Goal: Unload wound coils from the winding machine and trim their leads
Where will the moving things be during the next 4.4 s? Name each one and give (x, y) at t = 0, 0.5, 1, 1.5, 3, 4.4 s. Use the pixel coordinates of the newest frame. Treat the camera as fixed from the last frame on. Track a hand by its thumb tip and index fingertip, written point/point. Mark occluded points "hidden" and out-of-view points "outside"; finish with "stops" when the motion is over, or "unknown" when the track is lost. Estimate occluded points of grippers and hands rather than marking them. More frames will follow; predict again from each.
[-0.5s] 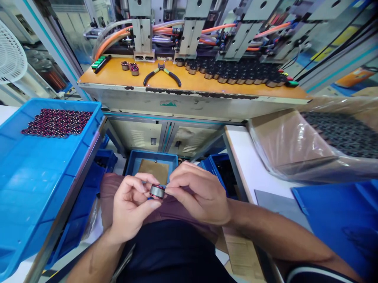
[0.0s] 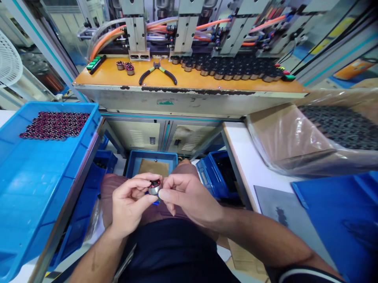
red wire-wound stator coil: (154, 187) (162, 182) (158, 184) (160, 185) (130, 180) (137, 182)
green and black cutting pliers: (157, 69) (157, 69) (157, 69) (157, 69) hidden (163, 202)
left hand: (157, 197)/(150, 185) (140, 174)/(142, 169) (163, 192)/(159, 176) (161, 196)/(160, 180) (130, 192)/(132, 186) (138, 192)/(139, 185)
right hand: (157, 192)/(164, 197) (161, 186)/(162, 178) (167, 190)/(162, 186) (167, 189)/(166, 195) (132, 83)/(152, 71) (172, 226)/(151, 194)

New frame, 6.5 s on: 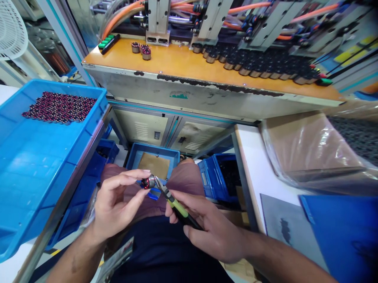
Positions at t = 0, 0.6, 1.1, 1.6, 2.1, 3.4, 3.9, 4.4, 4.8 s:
red wire-wound stator coil: (148, 182) (147, 182) (147, 180) (130, 185) (47, 151) hidden hidden hidden hidden
red wire-wound stator coil: (146, 53) (146, 53) (146, 53) (146, 53) (146, 53) (136, 47) (88, 58) (108, 198) (117, 189)
green and black cutting pliers: (174, 203) (173, 202) (174, 189) (176, 56) (170, 61) (169, 41) (175, 56) stops
left hand: (145, 194)/(134, 183) (144, 194)/(135, 180) (144, 191)/(137, 175) (127, 187)/(128, 179) (57, 148)/(54, 147) (145, 60)/(133, 43) (111, 66)/(92, 54) (126, 198)/(107, 172) (131, 193)/(100, 160)
right hand: (182, 229)/(161, 198) (182, 228)/(167, 214) (177, 209)/(164, 193) (181, 80)/(177, 56) (167, 68)/(174, 63) (169, 35)/(173, 54) (186, 16)/(178, 37) unknown

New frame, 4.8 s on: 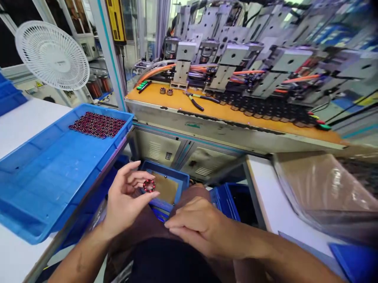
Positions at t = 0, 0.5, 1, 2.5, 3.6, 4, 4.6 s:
red wire-wound stator coil: (149, 186) (163, 188) (174, 193) (182, 207) stops
left hand: (156, 193)/(139, 163) (165, 199)/(153, 167) (173, 205)/(173, 182) (181, 219)/(183, 199) (182, 226)/(182, 199) (181, 226)/(182, 203) (181, 225)/(184, 203)
right hand: (171, 226)/(167, 233) (172, 192)/(175, 198) (183, 193)/(187, 200) (183, 190)/(189, 198) (189, 209)/(193, 219) (195, 212)/(191, 206) (192, 215)/(189, 215)

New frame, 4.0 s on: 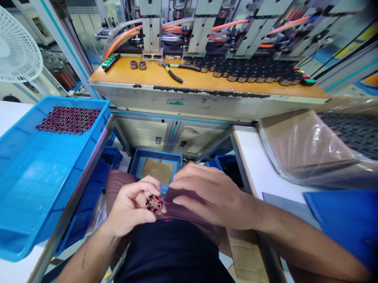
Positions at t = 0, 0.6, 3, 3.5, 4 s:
right hand: (174, 203)/(169, 197) (168, 209)/(166, 208) unknown

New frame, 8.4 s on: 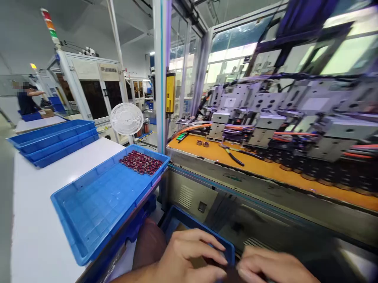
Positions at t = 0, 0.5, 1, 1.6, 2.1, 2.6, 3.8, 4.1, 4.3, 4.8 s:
red wire-wound stator coil: hidden (185, 217) (177, 218) (195, 220) (199, 225) (201, 225) (199, 232) (201, 232) stops
green and black cutting pliers: (231, 152) (227, 146) (229, 180) (236, 274) (230, 268) (229, 267) (241, 280) (235, 278) (234, 275) (233, 275)
left hand: (224, 274)/(228, 264) (184, 225)/(189, 221) (179, 222)/(182, 218) (192, 230)/(198, 222) (196, 234)/(203, 227) (197, 235)/(204, 227) (194, 243)/(191, 230) (192, 244)/(193, 228) stops

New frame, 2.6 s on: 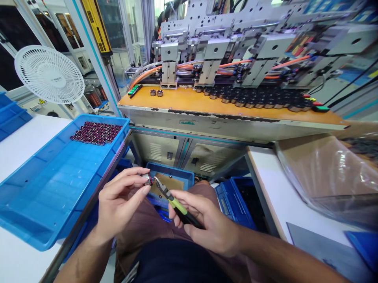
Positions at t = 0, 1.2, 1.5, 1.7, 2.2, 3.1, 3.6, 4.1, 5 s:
red wire-wound stator coil: (148, 180) (147, 186) (149, 186) (150, 186) (151, 187) (140, 194) (100, 214) (93, 154) hidden
green and black cutting pliers: (175, 202) (181, 206) (176, 205) (175, 202) (175, 201) (169, 190) hidden hidden (182, 95)
left hand: (147, 189)/(149, 181) (146, 196)/(133, 190) (146, 198)/(135, 188) (146, 198)/(137, 188) (147, 199)/(139, 189) (139, 201)/(138, 191) (96, 213)/(99, 204) (98, 150)/(97, 150) (132, 103)/(128, 97)
right hand: (179, 232)/(163, 195) (190, 233)/(173, 199) (191, 237)/(170, 198) (190, 237)/(169, 198) (188, 235)/(169, 196) (180, 204)/(162, 183) unknown

